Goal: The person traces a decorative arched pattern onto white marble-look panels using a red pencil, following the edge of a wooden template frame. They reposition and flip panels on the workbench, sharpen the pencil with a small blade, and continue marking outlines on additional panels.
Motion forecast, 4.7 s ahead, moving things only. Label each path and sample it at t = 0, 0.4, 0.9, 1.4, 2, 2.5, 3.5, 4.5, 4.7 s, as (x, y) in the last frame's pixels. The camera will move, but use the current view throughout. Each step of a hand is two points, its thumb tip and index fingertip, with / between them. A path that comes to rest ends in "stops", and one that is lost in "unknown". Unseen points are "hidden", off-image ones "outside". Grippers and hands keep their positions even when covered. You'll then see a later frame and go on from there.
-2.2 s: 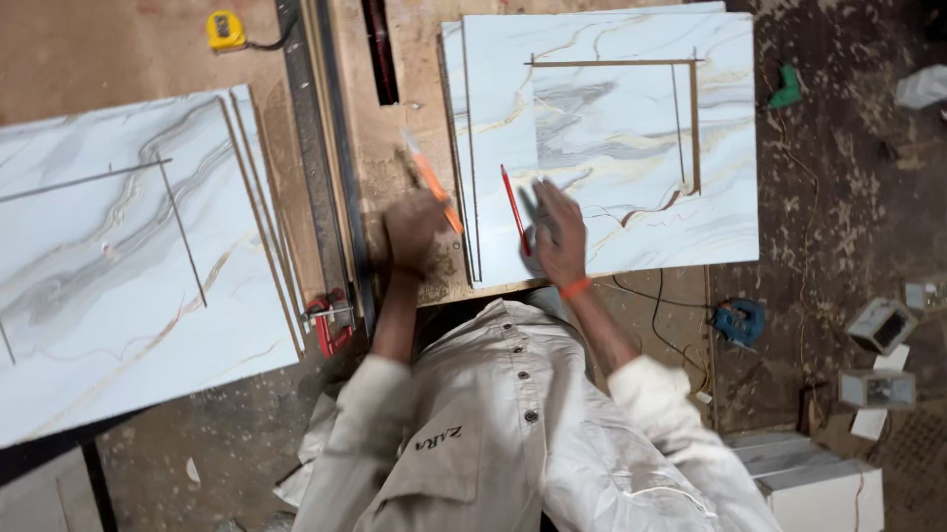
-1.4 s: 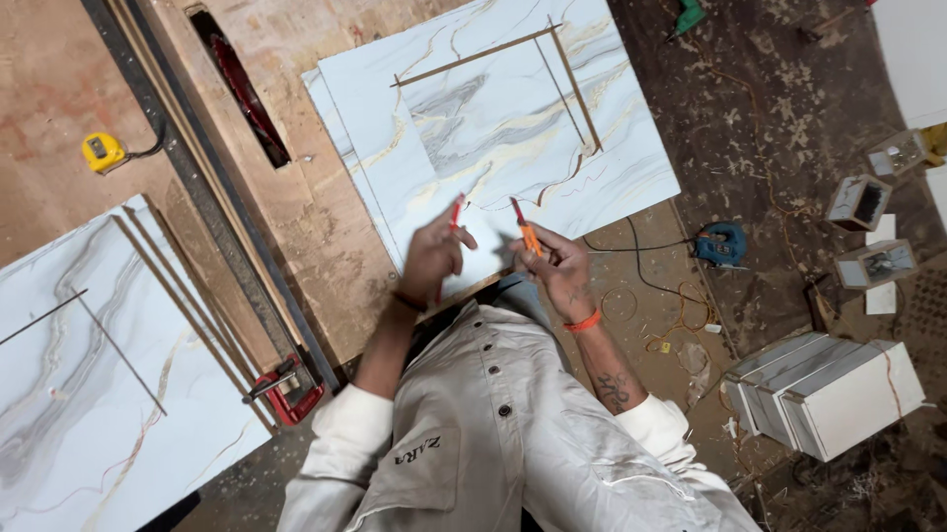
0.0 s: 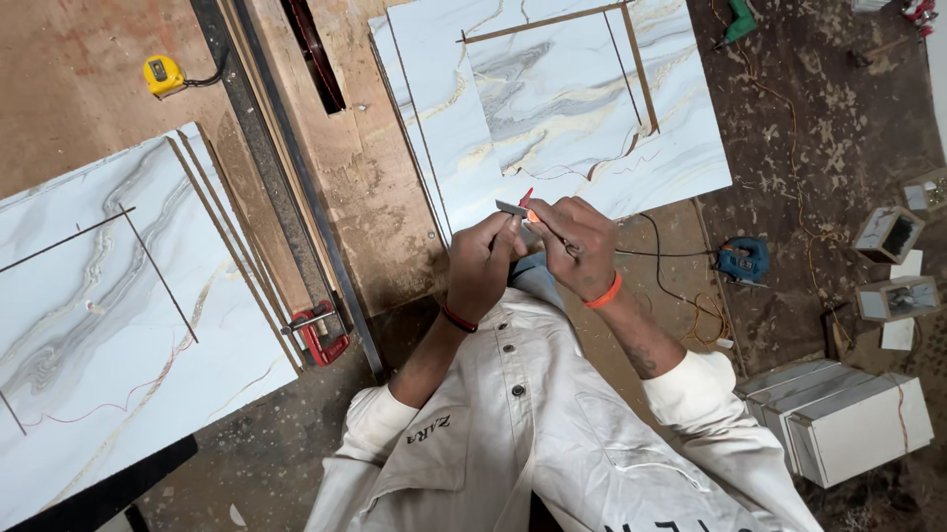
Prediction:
red pencil: (521, 205) (523, 203) (528, 199) (531, 193) (536, 194) (539, 196) (518, 199) (510, 214) (515, 208)
orange utility knife: (536, 220) (549, 215) (559, 207) (557, 206) (547, 212) (550, 213) (569, 196) (534, 222) (528, 222)
left hand: (517, 217)/(526, 227) (513, 221)/(530, 218) (517, 217)/(532, 204) (521, 205)/(534, 203) (530, 209)/(542, 216) (532, 210)/(541, 217) (509, 212)/(528, 199) (499, 231)/(510, 226) (506, 219)/(514, 233)
right hand: (541, 223)/(533, 206) (561, 218)/(551, 202) (569, 210)/(559, 188) (568, 207)/(558, 188) (550, 219)/(544, 203) (549, 219)/(545, 203) (565, 201)/(563, 183) (549, 220)/(533, 201) (533, 225)/(528, 211)

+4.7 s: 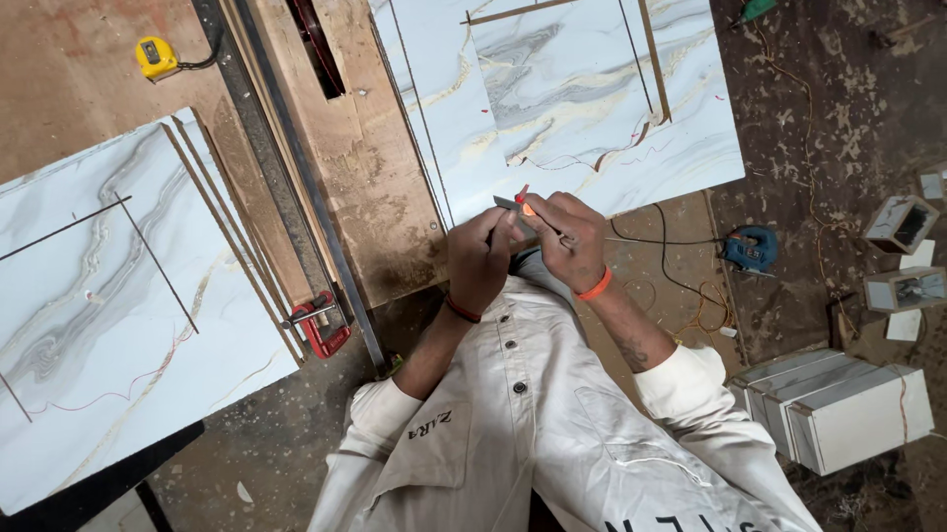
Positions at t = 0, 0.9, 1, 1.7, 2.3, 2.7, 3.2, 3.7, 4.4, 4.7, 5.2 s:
red pencil: (518, 199) (514, 205) (525, 196) (525, 203) (527, 188) (524, 192) (529, 188) (522, 191) (531, 185) stops
orange utility knife: (531, 213) (587, 178) (541, 207) (544, 204) (538, 201) (551, 199) (549, 202) (570, 185) (544, 199) stops
left hand: (509, 210)/(517, 224) (505, 222)/(523, 216) (512, 213)/(525, 206) (518, 219)/(530, 215) (520, 203)/(529, 207) (514, 206)/(523, 194) (512, 205)/(526, 204) (510, 205)/(526, 200) (525, 203)/(536, 202) (513, 201)/(534, 196) (515, 201)/(532, 206)
right hand: (537, 216)/(532, 201) (593, 171)/(588, 168) (544, 213)/(540, 198) (578, 194)/(571, 175) (542, 202)/(536, 183) (562, 194)/(552, 179) (561, 195)/(556, 180) (582, 178)/(575, 170) (566, 187)/(551, 174) (561, 197)/(557, 179) (553, 199)/(551, 181)

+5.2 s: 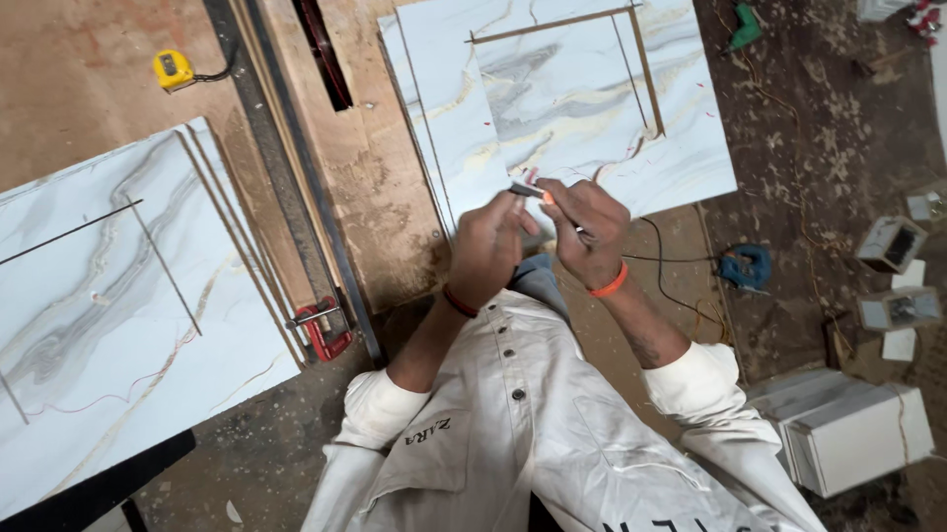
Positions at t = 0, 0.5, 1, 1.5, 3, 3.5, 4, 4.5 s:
red pencil: (528, 185) (533, 187) (535, 187) (535, 181) (532, 186) (529, 188) (526, 183) (411, 242)
orange utility knife: (550, 201) (547, 204) (547, 204) (547, 199) (547, 203) (544, 202) (538, 201) (429, 220)
left hand: (517, 203)/(534, 209) (521, 202)/(532, 202) (521, 199)/(536, 200) (527, 199)/(538, 201) (528, 201)/(540, 207) (520, 200)/(536, 197) (521, 199)/(533, 204) (354, 222)/(378, 212)
right hand: (554, 204)/(552, 186) (552, 213)/(546, 197) (548, 210)/(545, 192) (546, 204)/(544, 185) (549, 205)/(543, 188) (541, 204)/(536, 183) (548, 195)/(542, 179) (432, 242)/(425, 200)

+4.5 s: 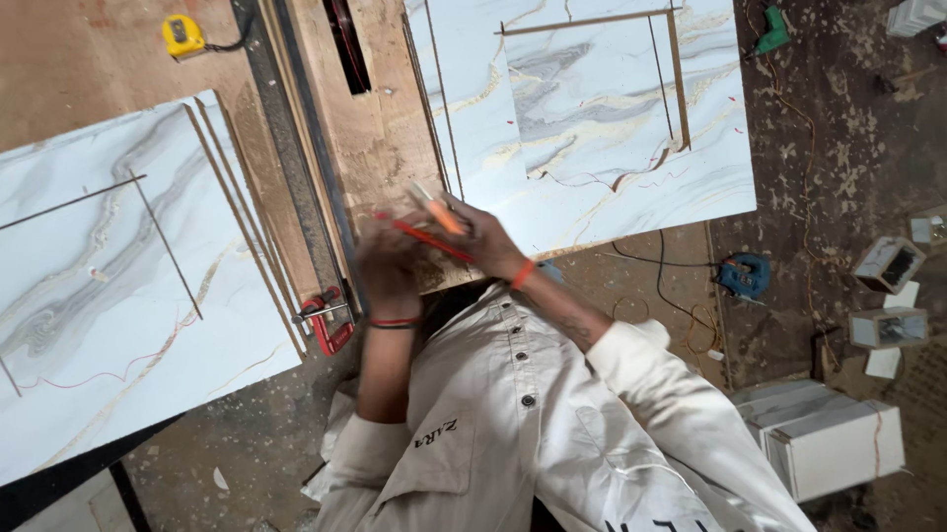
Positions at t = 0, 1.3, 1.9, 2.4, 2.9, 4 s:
red pencil: (425, 238) (747, 200) (752, 208) (764, 211) (756, 216) (609, 157)
orange utility knife: (442, 214) (432, 178) stops
left hand: (368, 214)/(393, 205) (475, 275)/(452, 247) (473, 284)/(457, 256) (474, 293)/(463, 262) (468, 292)/(458, 263) (657, 231)/(659, 204)
right hand: (444, 237)/(440, 193) (706, 210)/(725, 178) (717, 213)/(727, 192) (724, 215)/(736, 199) (715, 216)/(732, 198) (602, 168)/(606, 174)

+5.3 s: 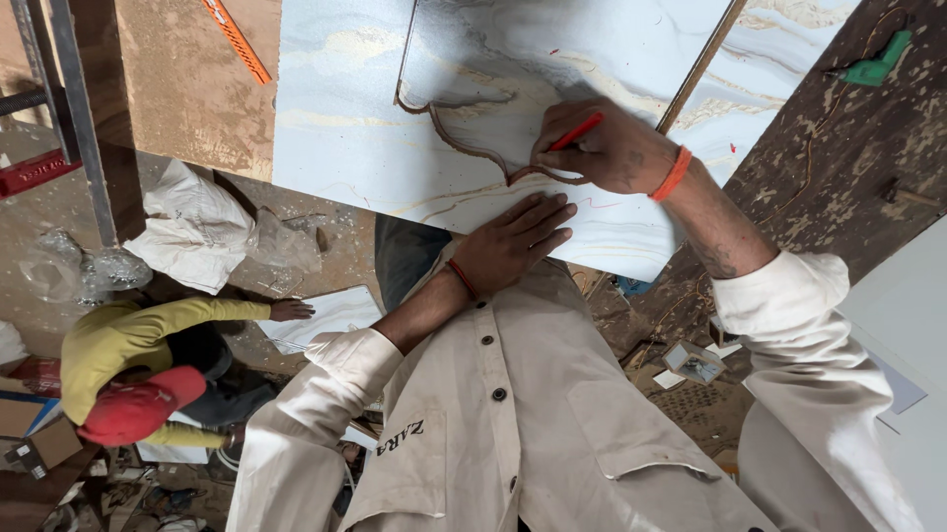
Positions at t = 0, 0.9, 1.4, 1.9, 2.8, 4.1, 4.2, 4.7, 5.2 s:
red pencil: (562, 143) (614, 123) (672, 137) (662, 160) (634, 135) (936, 85) (796, 200) (621, 322) (677, 251)
marble-look template frame with arched cutout: (555, 37) (555, 37) (555, 37) (555, 37) (555, 37) outside hidden outside outside
white marble-look panel with three cut lines: (547, 44) (547, 44) (547, 44) (547, 44) (547, 44) (547, 44) (547, 44) (547, 44) (557, 18)
left hand: (544, 250)/(567, 226) (540, 245)/(566, 227) (541, 243)/(570, 227) (523, 241)/(559, 224) (522, 242)/(558, 224) outside outside outside (324, 111)/(291, 58)
right hand: (545, 159)/(539, 158) (641, 128)/(628, 125) (642, 146)/(631, 154) (632, 161)/(619, 157) (615, 164)/(619, 163) outside (823, 155)/(860, 115) (631, 284)/(658, 290) (658, 224)/(692, 209)

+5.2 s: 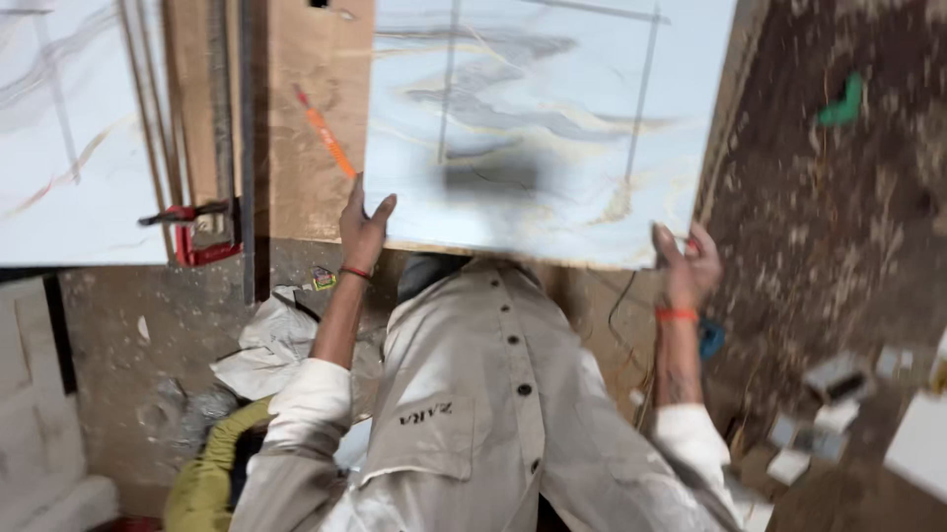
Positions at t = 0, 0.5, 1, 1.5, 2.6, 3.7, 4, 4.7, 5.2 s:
red pencil: (691, 245) (710, 225) (182, 171) (495, 150) outside (664, 268) (663, 270) (663, 275) (721, 213)
marble-look template frame with arched cutout: outside outside outside outside outside (543, 103) (543, 108) (539, 114) (543, 101)
white marble-look panel with three cut lines: (542, 103) (468, 52) (76, 94) (92, 127) stops
left hand: (393, 191)/(370, 165) (144, 224)/(200, 200) outside outside outside (399, 226)/(387, 177) (398, 225)/(385, 181) (502, 265)/(501, 234) (541, 268)/(540, 254)
right hand: (665, 225)/(691, 210) (658, 197)/(660, 156) (133, 182)/(145, 171) (470, 122)/(467, 125) outside (647, 255)/(662, 235) (653, 253)/(663, 237) (651, 257)/(663, 235) (688, 201)/(669, 200)

